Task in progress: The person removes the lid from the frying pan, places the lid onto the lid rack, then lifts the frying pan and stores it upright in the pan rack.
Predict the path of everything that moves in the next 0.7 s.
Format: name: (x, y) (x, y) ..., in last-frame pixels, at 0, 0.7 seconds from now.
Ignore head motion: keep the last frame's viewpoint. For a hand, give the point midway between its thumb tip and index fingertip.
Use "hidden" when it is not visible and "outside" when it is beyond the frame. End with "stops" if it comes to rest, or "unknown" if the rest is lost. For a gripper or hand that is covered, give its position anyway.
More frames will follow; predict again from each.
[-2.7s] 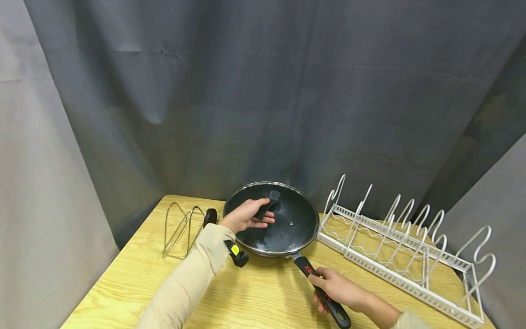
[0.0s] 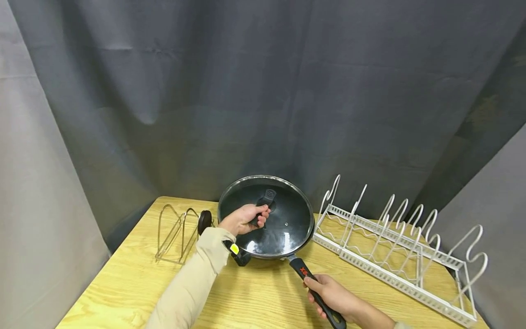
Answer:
glass lid with black handle: (266, 214) (265, 199)

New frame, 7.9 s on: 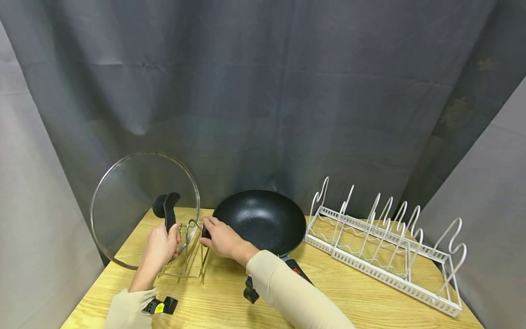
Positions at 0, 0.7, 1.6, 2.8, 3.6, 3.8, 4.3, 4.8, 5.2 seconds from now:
glass lid with black handle: (146, 210) (152, 216) (152, 218) (150, 223) stops

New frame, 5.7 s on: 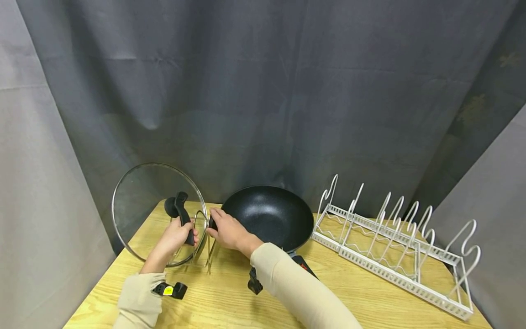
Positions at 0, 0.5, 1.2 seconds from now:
left hand: (203, 219) (201, 220) (193, 215)
right hand: (217, 217) (217, 217) (229, 215)

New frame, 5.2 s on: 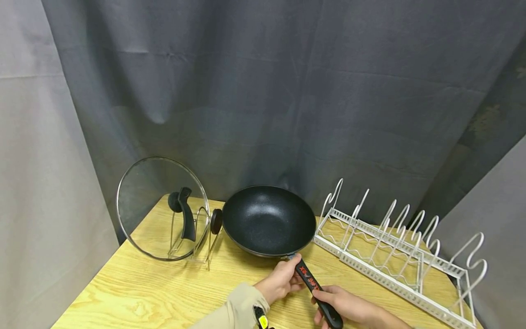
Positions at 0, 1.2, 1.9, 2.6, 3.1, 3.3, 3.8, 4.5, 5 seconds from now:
left hand: (309, 258) (310, 254) (307, 255) (301, 255) (298, 256) (296, 256) (293, 257) stops
right hand: (317, 294) (312, 293) (305, 293) (296, 294) (289, 293) (286, 292) (279, 292) (272, 290) (272, 293)

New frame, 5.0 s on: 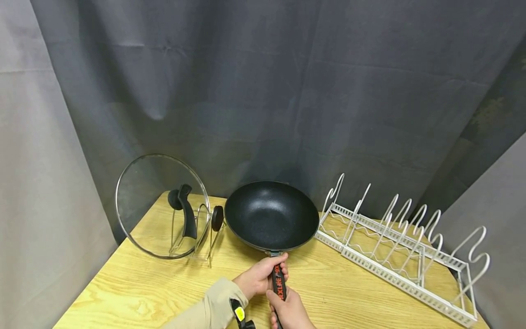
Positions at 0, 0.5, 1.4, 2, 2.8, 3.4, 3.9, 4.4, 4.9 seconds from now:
black frying pan: (271, 216) (271, 216) (272, 199) (267, 190) (266, 179) (274, 169) (279, 156) (293, 154) (313, 150)
left hand: (292, 256) (292, 256) (293, 244) (290, 236) (294, 234) (303, 234) (309, 231) (322, 231) (335, 233)
right hand: (275, 290) (275, 290) (278, 284) (281, 284) (280, 280) (286, 279) (290, 279) (301, 279) (308, 277)

